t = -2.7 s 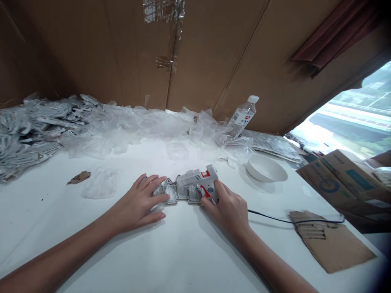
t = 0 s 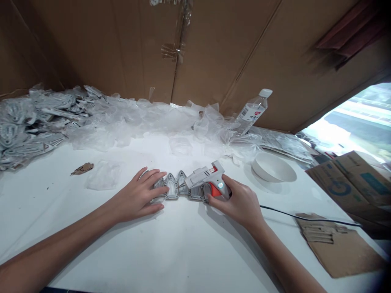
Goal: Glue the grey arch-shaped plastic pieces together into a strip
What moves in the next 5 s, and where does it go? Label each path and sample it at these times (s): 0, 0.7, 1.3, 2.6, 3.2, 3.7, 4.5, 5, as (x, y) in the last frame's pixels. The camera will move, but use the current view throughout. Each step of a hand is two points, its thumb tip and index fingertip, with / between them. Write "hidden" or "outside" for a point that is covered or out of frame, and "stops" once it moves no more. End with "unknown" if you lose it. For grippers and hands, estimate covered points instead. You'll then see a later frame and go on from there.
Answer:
white hot glue gun with red trigger: (208, 179) (204, 181) (204, 181) (208, 178) (207, 182) (199, 187) stops
grey arch-shaped plastic piece: (159, 186) (159, 186) (159, 186) (158, 186) (160, 192) stops
left hand: (161, 203)/(168, 191) (161, 204)/(169, 191) (161, 203)/(169, 191) (156, 197)/(162, 172) (158, 203)/(162, 174) (158, 206)/(161, 175) stops
right hand: (210, 193)/(225, 191) (214, 198)/(222, 195) (210, 196)/(221, 194) (212, 192)/(228, 193) (208, 196)/(227, 201) (207, 201)/(215, 202) (207, 201)/(217, 205) (199, 201)/(217, 203)

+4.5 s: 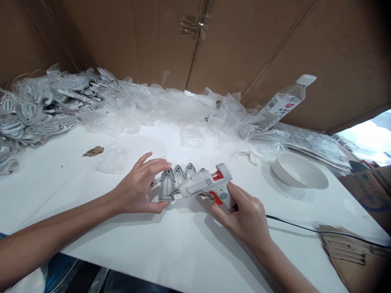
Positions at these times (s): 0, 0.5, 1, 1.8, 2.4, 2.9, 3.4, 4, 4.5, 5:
white hot glue gun with red trigger: (209, 184) (209, 184) (211, 182) (211, 181) (211, 181) (212, 180) (216, 178) stops
grey arch-shaped plastic piece: (167, 186) (167, 185) (166, 181) (169, 200) (170, 201) (169, 196) (164, 185) stops
grey arch-shaped plastic piece: (154, 181) (154, 181) (154, 181) (154, 181) (154, 181) (154, 181) (154, 181) (150, 174) (157, 177) (158, 177)
left hand: (165, 197)/(171, 167) (164, 198)/(171, 168) (163, 191)/(169, 163) (167, 221)/(172, 166) (168, 221)/(170, 164) (168, 214)/(174, 174) (165, 200)/(171, 162) (149, 184)/(163, 153) (156, 190)/(158, 172) (157, 190)/(159, 171)
right hand: (217, 198)/(228, 204) (208, 197)/(228, 201) (210, 196)/(231, 202) (214, 193)/(234, 202) (217, 194)/(234, 204) (217, 193)/(235, 203) (213, 192)/(239, 202) (213, 191)/(240, 201) (214, 192)/(242, 202) (214, 191)/(244, 202)

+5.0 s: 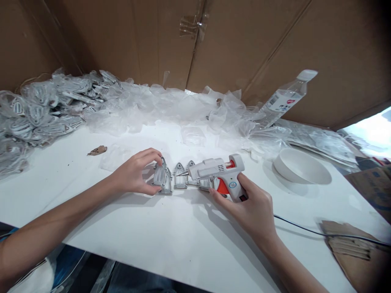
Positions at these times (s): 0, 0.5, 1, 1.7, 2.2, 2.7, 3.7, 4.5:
white hot glue gun with red trigger: (219, 173) (219, 173) (209, 179) (206, 181) stops
grey arch-shaped plastic piece: (159, 173) (159, 171) (164, 181) stops
left hand: (159, 186)/(161, 168) (159, 185)/(166, 157) (162, 195)/(178, 164) (163, 197)/(179, 165) (163, 196)/(179, 163) (162, 195)/(180, 164) (163, 192)/(175, 159) (164, 195)/(177, 161)
right hand: (215, 187)/(244, 197) (214, 188)/(244, 196) (207, 194)/(229, 198) (210, 195)/(223, 199) (207, 195)/(222, 199) (205, 195)/(226, 199) (206, 195)/(225, 197) (205, 197)/(220, 195)

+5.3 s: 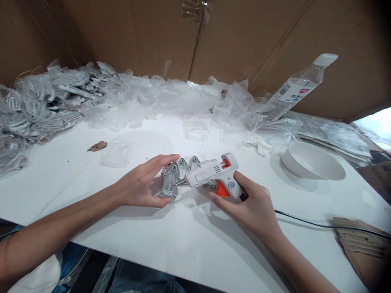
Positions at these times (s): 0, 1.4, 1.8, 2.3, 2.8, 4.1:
white hot glue gun with red trigger: (215, 173) (216, 174) (220, 172) (226, 169) (220, 170) (217, 172)
grey arch-shaped plastic piece: (170, 181) (167, 174) (166, 169) (170, 174) (170, 181) (171, 186)
left hand: (169, 195)/(181, 157) (168, 190)/(171, 145) (171, 184)/(164, 141) (174, 190)/(171, 145) (171, 198)/(172, 147) (173, 203)/(174, 152)
right hand: (211, 191)/(232, 193) (213, 190)/(237, 195) (213, 187)/(236, 193) (216, 184)/(247, 195) (216, 188)/(236, 190) (217, 187)/(240, 196)

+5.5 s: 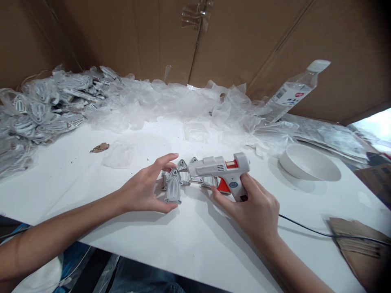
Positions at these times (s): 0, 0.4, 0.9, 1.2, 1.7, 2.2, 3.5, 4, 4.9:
white hot glue gun with red trigger: (222, 170) (222, 171) (222, 170) (222, 170) (230, 166) (242, 158) (255, 157) (281, 150) (298, 148)
grey arch-shaped plastic piece: hidden hidden hidden hidden (171, 181) (171, 181) (177, 190) hidden hidden
grey arch-shaped plastic piece: (173, 186) (174, 188) (173, 186) (171, 183) (164, 169) (157, 173) (170, 183) (183, 170) (199, 171)
grey arch-shaped plastic piece: (194, 162) (194, 162) (194, 162) (194, 162) (194, 162) (194, 162) (194, 162) (194, 162) (211, 179)
left hand: (173, 204)/(177, 156) (175, 206)/(179, 157) (173, 203)/(176, 154) (172, 200)/(175, 153) (166, 184)/(165, 140) (157, 183)/(168, 149) (171, 198)/(183, 165) (185, 186)/(194, 152) (199, 186)/(208, 158)
right hand: (217, 184)/(239, 191) (216, 184)/(238, 191) (217, 184)/(239, 192) (218, 184)/(239, 191) (221, 181)/(250, 191) (231, 174)/(252, 182) (243, 173)/(257, 178) (266, 166)/(280, 176) (280, 165)/(286, 172)

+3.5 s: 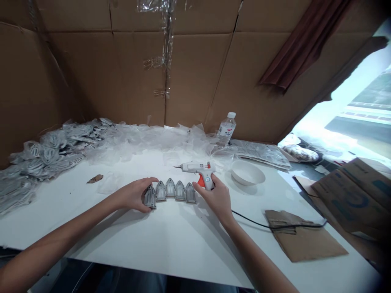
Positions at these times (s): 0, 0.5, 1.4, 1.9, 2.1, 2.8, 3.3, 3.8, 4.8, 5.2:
white hot glue gun with red trigger: (200, 171) (212, 165) (219, 163) (222, 162) (223, 162) (224, 162) (224, 162) (224, 162) (230, 162) (231, 161)
grey arch-shaped plastic piece: (149, 197) (158, 186) (172, 186) (177, 188) (184, 192) (185, 191) (171, 182) (170, 182) (185, 161) (181, 162)
left hand: (150, 209)/(159, 182) (160, 198)/(166, 172) (171, 198)/(178, 176) (176, 199)/(180, 184) (181, 202)/(185, 185) (179, 200)/(182, 189) (167, 192)/(171, 181) (167, 191)/(170, 181) (185, 164)/(186, 159) (187, 163)/(184, 160)
right hand: (195, 182)/(205, 185) (206, 176)/(217, 182) (211, 173)/(219, 178) (214, 172)/(223, 179) (215, 172)/(224, 178) (217, 172)/(224, 177) (217, 172)/(225, 179) (216, 172)/(225, 179) (225, 171)/(229, 175) (223, 171)/(229, 177)

